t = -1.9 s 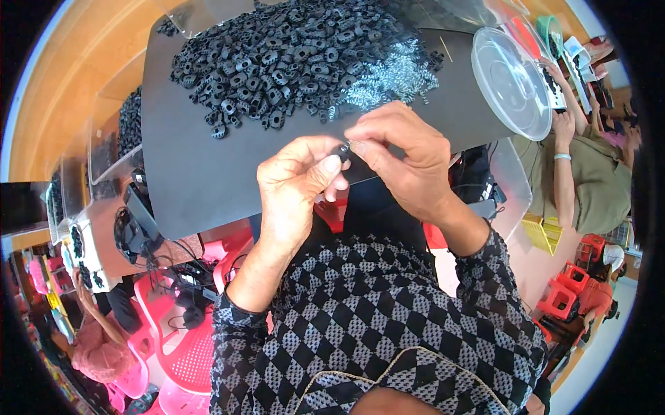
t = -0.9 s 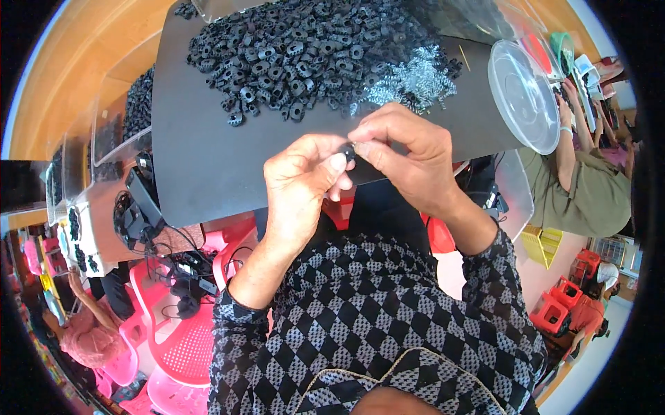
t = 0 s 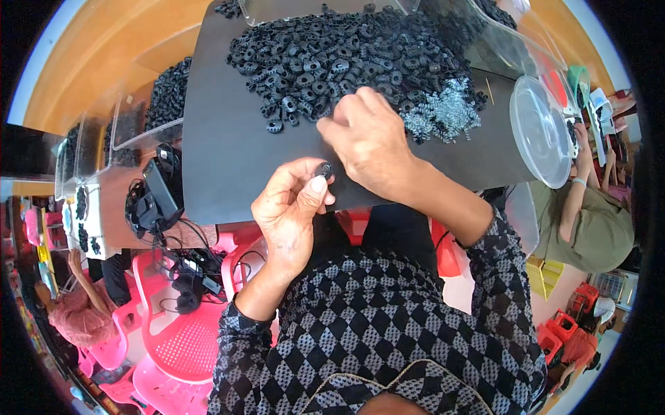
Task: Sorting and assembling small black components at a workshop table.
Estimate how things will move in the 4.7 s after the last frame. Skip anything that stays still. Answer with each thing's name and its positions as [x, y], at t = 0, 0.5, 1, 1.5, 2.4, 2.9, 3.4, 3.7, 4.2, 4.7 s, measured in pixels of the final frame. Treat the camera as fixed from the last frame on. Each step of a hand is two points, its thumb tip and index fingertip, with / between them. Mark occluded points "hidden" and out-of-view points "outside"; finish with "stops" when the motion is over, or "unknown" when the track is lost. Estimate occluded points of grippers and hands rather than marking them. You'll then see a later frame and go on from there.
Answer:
black plastic cord-lock housing: [324, 171] [319, 164] [349, 168] [356, 172] [360, 173] [361, 174] [363, 176] [361, 177] [360, 182] [365, 182]
black plastic cord-lock plunger: hidden [320, 115] [356, 158] [363, 164] [367, 168] [369, 166] [369, 170] [367, 173] [369, 180] [372, 179]
left hand: [322, 178]/[322, 162] [317, 169]/[316, 157] [344, 173]/[346, 160] [354, 178]/[353, 164] [353, 179]/[358, 169] [359, 179]/[358, 163] [361, 180]/[364, 168] [360, 181]/[360, 174] [360, 186]/[359, 175] [364, 184]/[363, 175]
right hand: [337, 141]/[330, 126] [335, 123]/[335, 112] [367, 153]/[361, 141] [376, 166]/[369, 158] [380, 166]/[376, 159] [382, 168]/[374, 156] [379, 164]/[371, 163] [375, 163]/[371, 169] [376, 172]/[377, 175] [382, 168]/[381, 179]

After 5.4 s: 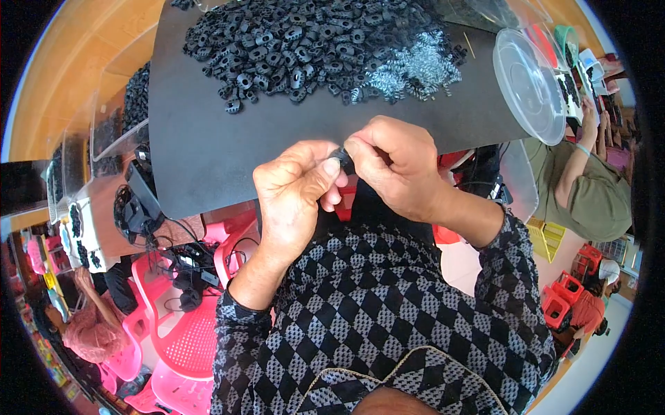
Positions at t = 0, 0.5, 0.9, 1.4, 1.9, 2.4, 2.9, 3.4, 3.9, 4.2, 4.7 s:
black plastic cord-lock housing: [339, 156] [335, 159] [334, 157] [334, 155] [334, 149] [330, 149] [328, 150] [331, 140] [336, 148] [387, 125] outside
black plastic cord-lock plunger: [345, 154] [343, 153] [341, 152] [341, 150] [343, 141] [335, 140] [335, 134] [335, 128] [339, 140] [390, 114] hidden
left hand: [336, 158]/[340, 152] [331, 161]/[332, 152] [335, 161]/[333, 149] [327, 162]/[331, 147] [333, 151]/[334, 143] [329, 151]/[333, 150] [324, 147]/[333, 149] [310, 143]/[330, 146] [323, 143]/[336, 149] [314, 149]/[321, 139] [248, 135]/[245, 119]
right hand: [351, 145]/[366, 152] [356, 153]/[355, 157] [352, 153]/[351, 153] [348, 149]/[353, 149] [352, 148]/[349, 136] [337, 173]/[339, 131] [335, 168]/[337, 136] [340, 147]/[338, 117] [339, 160]/[346, 133] [385, 138]/[396, 105] outside

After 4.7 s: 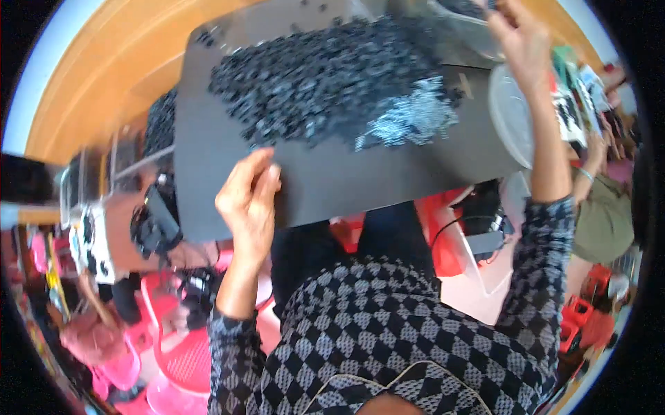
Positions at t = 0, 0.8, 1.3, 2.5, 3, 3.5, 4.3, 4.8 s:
black plastic cord-lock housing: hidden hidden [278, 158] [324, 168] [318, 168] [322, 152] [330, 126] [330, 118]
left hand: [268, 170]/[266, 157] [270, 164]/[261, 158] [268, 168]/[273, 151] [321, 170]/[323, 157] [315, 172]/[316, 159] unknown
right hand: [487, 18]/outside [410, 118]/[405, 107] [382, 142]/[378, 130] [360, 150]/[359, 144] [365, 148]/[361, 139] [361, 145]/[362, 142] [352, 134]/[349, 138] [353, 132]/[353, 128]

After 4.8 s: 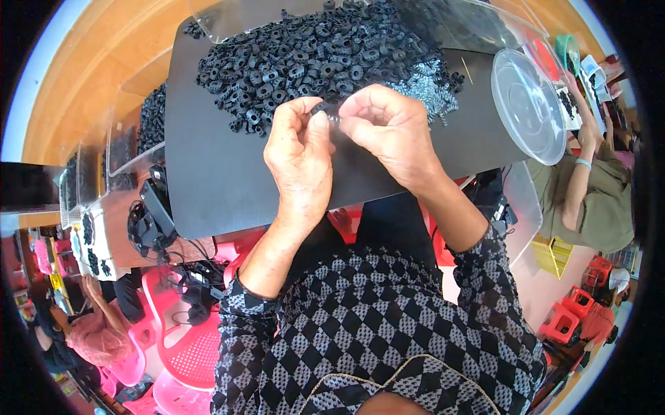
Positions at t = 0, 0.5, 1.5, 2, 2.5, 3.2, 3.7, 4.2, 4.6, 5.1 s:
black plastic cord-lock housing: [320, 109] [320, 110] [314, 142] [325, 171] [309, 164] [312, 160] [322, 168] [325, 168] [331, 177] [324, 182]
small silver coil spring: [336, 119] [333, 132] [328, 139] [321, 151] [315, 162] hidden hidden hidden hidden hidden
black plastic cord-lock plunger: hidden hidden hidden hidden hidden hidden [333, 162] [333, 161] [338, 171] [333, 177]
left hand: [323, 112]/[316, 100] [323, 116]/[316, 104] [312, 145]/[311, 132] [322, 175]/[322, 160] [305, 168]/[304, 156] [308, 162]/[308, 149] [318, 171]/[320, 156] [322, 173]/[324, 156] [331, 182]/[333, 169] [329, 187]/[329, 176]
right hand: [345, 122]/[345, 119] [340, 130]/[337, 125] [347, 140]/[346, 134] [340, 176]/[337, 161] [342, 137]/[341, 129] [343, 147]/[347, 136] [344, 161]/[337, 148] [345, 162]/[340, 148] [350, 171]/[344, 164] [342, 176]/[338, 167]

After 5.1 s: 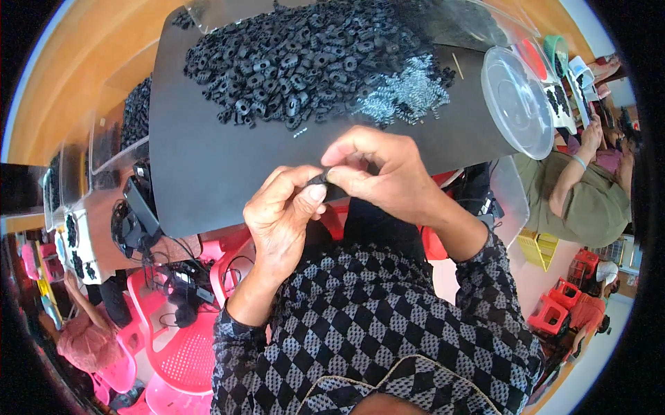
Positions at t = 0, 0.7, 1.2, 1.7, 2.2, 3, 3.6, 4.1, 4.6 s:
right hand: [335, 175]/[331, 165] [340, 180]/[338, 170] [338, 183]/[337, 173] [340, 183]/[339, 180] [337, 184]/[340, 177] [339, 177]/[339, 167] [336, 180]/[338, 175] [334, 176]/[331, 167] [330, 179]/[331, 167]

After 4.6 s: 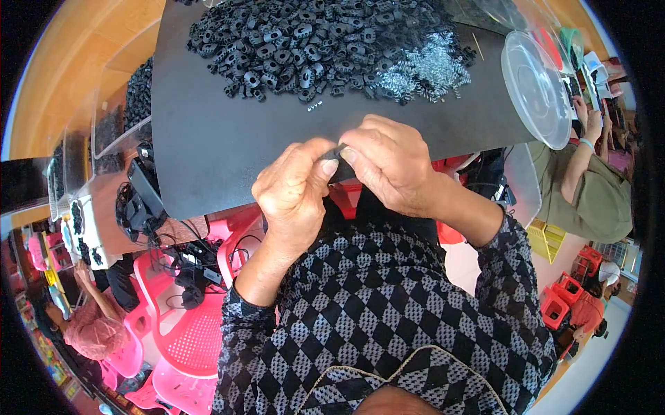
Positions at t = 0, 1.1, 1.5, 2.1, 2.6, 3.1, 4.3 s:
black plastic cord-lock housing: [331, 154] [332, 153] [330, 148] [330, 127] [338, 122] hidden [444, 89]
black plastic cord-lock plunger: [340, 147] [340, 146] [338, 141] [331, 118] hidden hidden hidden
left hand: [336, 157]/[331, 145] [332, 159]/[329, 147] [331, 156]/[326, 143] [331, 131]/[331, 125] [333, 143]/[325, 121] [338, 152]/[327, 135] [288, 130]/[289, 116]
right hand: [348, 157]/[349, 145] [345, 160]/[356, 155] [346, 153]/[351, 143] [341, 155]/[348, 110] [359, 124]/[350, 127] [338, 128]/[342, 159] [461, 78]/[442, 100]

